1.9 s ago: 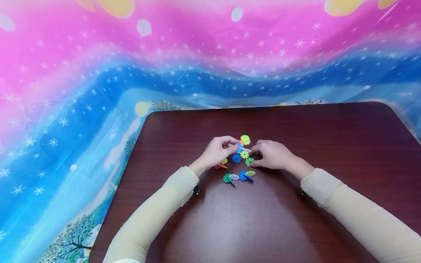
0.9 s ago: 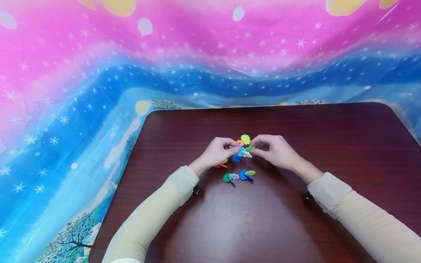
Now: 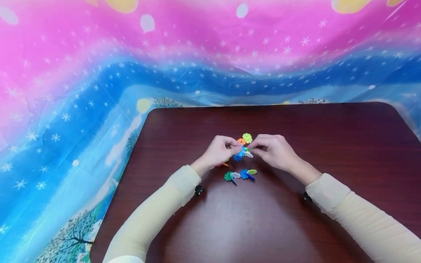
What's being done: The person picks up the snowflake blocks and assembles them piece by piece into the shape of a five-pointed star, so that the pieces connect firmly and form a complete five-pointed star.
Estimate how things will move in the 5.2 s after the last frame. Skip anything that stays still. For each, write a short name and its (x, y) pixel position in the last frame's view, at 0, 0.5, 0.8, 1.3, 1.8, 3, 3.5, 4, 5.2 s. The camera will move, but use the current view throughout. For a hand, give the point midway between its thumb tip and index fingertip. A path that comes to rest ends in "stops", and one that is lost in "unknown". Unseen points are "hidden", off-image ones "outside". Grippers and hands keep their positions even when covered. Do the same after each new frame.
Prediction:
blue and white snowflake block unit: (243, 152) (242, 151) (232, 140) (228, 140) (232, 144) (237, 150) (238, 151) (238, 152) (226, 146)
green snowflake block: (247, 148) (245, 148) (238, 137) (232, 136) (236, 141) (242, 149) (242, 149) (243, 151) (230, 144)
yellow snowflake block: (246, 152) (246, 152) (246, 152) (247, 152) (249, 154) (249, 146) (249, 148) (250, 149) (236, 140)
left hand: (245, 149) (243, 147) (233, 137) (228, 136) (233, 141) (238, 148) (239, 148) (240, 150) (227, 143)
right hand: (252, 151) (248, 149) (249, 149) (247, 152) (251, 153) (253, 146) (254, 146) (254, 148) (248, 173)

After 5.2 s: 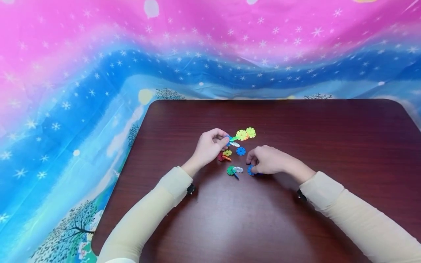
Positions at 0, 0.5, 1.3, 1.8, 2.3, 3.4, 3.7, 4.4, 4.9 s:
blue and white snowflake block unit: (230, 141) (233, 144) (236, 147) (234, 149) (231, 149) (223, 144) (223, 144) (223, 143) (226, 145)
green snowflake block: (234, 139) (237, 142) (240, 145) (238, 147) hidden hidden hidden hidden hidden
yellow snowflake block: (241, 135) (245, 138) (248, 143) (246, 145) (244, 147) (237, 140) (237, 140) (237, 139) (240, 141)
blue and yellow snowflake block unit: (251, 170) (255, 149) (257, 128) (255, 132) (251, 133) (241, 127) stops
left hand: (231, 138) (234, 141) (237, 143) (242, 141) (246, 144) (237, 137) (238, 137) (237, 136) (240, 139)
right hand: (252, 168) (259, 147) (262, 125) (259, 128) (255, 130) (253, 131) (254, 132) (256, 139) (257, 139)

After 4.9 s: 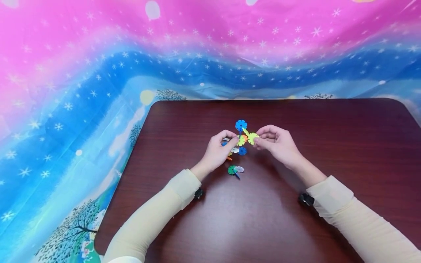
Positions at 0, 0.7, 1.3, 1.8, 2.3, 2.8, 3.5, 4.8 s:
blue and white snowflake block unit: (227, 145) (235, 151) (231, 158) (228, 161) (213, 153) (215, 154) (216, 156) (224, 164)
green snowflake block: hidden hidden (235, 153) (232, 156) (216, 146) (218, 148) (219, 149) (228, 158)
yellow snowflake block: (241, 140) (242, 143) (240, 148) (236, 150) (219, 139) (222, 141) (223, 143) (231, 152)
blue and yellow snowflake block unit: (241, 126) (241, 128) (237, 133) (234, 134) (214, 126) (217, 128) (218, 130) (225, 136)
yellow snowflake block: (253, 138) (253, 138) (250, 139) (245, 142) (227, 131) (230, 133) (231, 135) (239, 141)
green, white and blue snowflake block unit: (234, 170) (234, 170) (234, 170) (234, 170) (234, 170) (234, 170) (250, 146) (253, 136)
left hand: (241, 139) (241, 140) (239, 135) (235, 136) (215, 129) (218, 130) (226, 131) (239, 141)
right hand: (257, 138) (258, 137) (255, 140) (250, 140) (238, 163) (237, 169) (254, 144) (259, 133)

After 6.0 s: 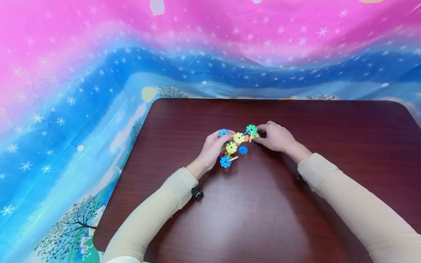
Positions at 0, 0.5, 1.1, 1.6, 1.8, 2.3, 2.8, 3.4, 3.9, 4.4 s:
blue and white snowflake block unit: (226, 161) (230, 162) (238, 161) (241, 163) (242, 164) (252, 166) (251, 172) (251, 176) (227, 179) (212, 176)
green snowflake block: (228, 155) (232, 155) (238, 155) (240, 156) (241, 157) (250, 162) (248, 168) (248, 170) (222, 173) (208, 170)
yellow snowflake block: (231, 148) (234, 147) (239, 147) (240, 148) (241, 149) (247, 156) (245, 161) (243, 162) (218, 165) (204, 162)
blue and yellow snowflake block unit: (224, 134) (225, 134) (226, 136) (229, 138) (229, 139) (232, 157) (230, 162) (228, 161) (204, 163) (190, 161)
yellow snowflake block: (239, 138) (240, 137) (242, 136) (244, 136) (244, 137) (239, 148) (238, 153) (239, 151) (215, 154) (200, 151)
green, white and blue snowflake block unit: (251, 131) (251, 128) (251, 124) (253, 125) (252, 125) (246, 131) (245, 137) (241, 135) (217, 138) (201, 136)
yellow snowflake block: (255, 136) (257, 137) (257, 141) (257, 142) (257, 141) (255, 142) (254, 148) (251, 147) (227, 149) (211, 147)
left hand: (236, 134) (237, 135) (239, 135) (241, 137) (242, 139) (244, 138) (243, 142) (239, 141) (215, 143) (199, 141)
right hand: (258, 135) (261, 136) (261, 141) (261, 141) (262, 141) (259, 141) (258, 146) (255, 145) (244, 144) (228, 155)

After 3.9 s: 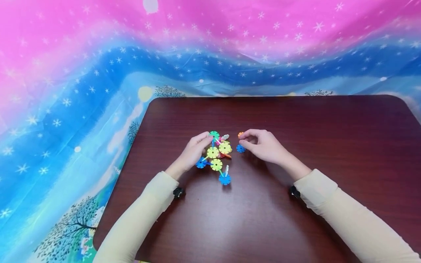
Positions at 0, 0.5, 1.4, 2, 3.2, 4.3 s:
blue and white snowflake block unit: (225, 178) (211, 175) (222, 170) (235, 172) (243, 169) (242, 169)
green snowflake block: (220, 172) (206, 169) (216, 165) (229, 166) (237, 165) (236, 166)
yellow snowflake block: (216, 164) (202, 162) (211, 158) (224, 159) (231, 159) (230, 160)
blue and yellow snowflake block unit: (202, 162) (188, 161) (197, 161) (210, 160) (217, 162) (217, 164)
yellow snowflake block: (212, 153) (198, 151) (206, 151) (218, 150) (225, 152) (223, 153)
green, white and blue snowflake block unit: (214, 137) (198, 136) (204, 133) (216, 133) (220, 135) (217, 136)
yellow snowflake block: (225, 148) (209, 146) (216, 141) (228, 141) (233, 140) (233, 141)
red, orange and yellow snowflake block unit: (224, 155) (221, 155) (237, 145) (249, 136) (250, 138) (245, 136)
left hand: (212, 142) (197, 140) (210, 144) (227, 139) (233, 140) (233, 141)
right hand: (242, 142) (226, 154) (239, 145) (254, 132) (255, 135) (251, 132)

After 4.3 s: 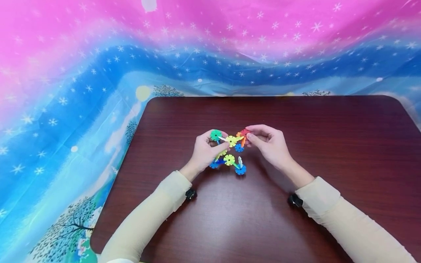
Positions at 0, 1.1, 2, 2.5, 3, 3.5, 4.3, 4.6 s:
blue and white snowflake block unit: (241, 169) (241, 159) (252, 154) (255, 156) (257, 158) hidden hidden hidden
green snowflake block: (235, 165) (235, 157) (246, 154) (248, 156) (251, 158) stops
yellow snowflake block: (229, 159) (227, 154) (238, 153) (240, 156) (243, 159) stops
blue and yellow snowflake block unit: (216, 164) (214, 160) (227, 163) (232, 167) (237, 171) stops
yellow snowflake block: (222, 153) (217, 147) (226, 149) (228, 156) (231, 160) stops
green, white and blue snowflake block unit: (216, 136) (208, 134) (214, 139) (217, 149) (221, 160) stops
yellow snowflake block: (232, 141) (224, 136) (229, 137) (228, 144) (229, 149) stops
red, orange and yellow snowflake block unit: (244, 135) (235, 128) (239, 125) (234, 130) (232, 135) (231, 136) stops
orange snowflake block: (239, 135) (241, 136) (243, 139) (242, 143) (242, 145) stops
left hand: (231, 140) (222, 135) (228, 139) (232, 133) (234, 137) (232, 139) (229, 138) (232, 139)
right hand: (250, 131) (245, 136) (247, 140) (246, 142) stops

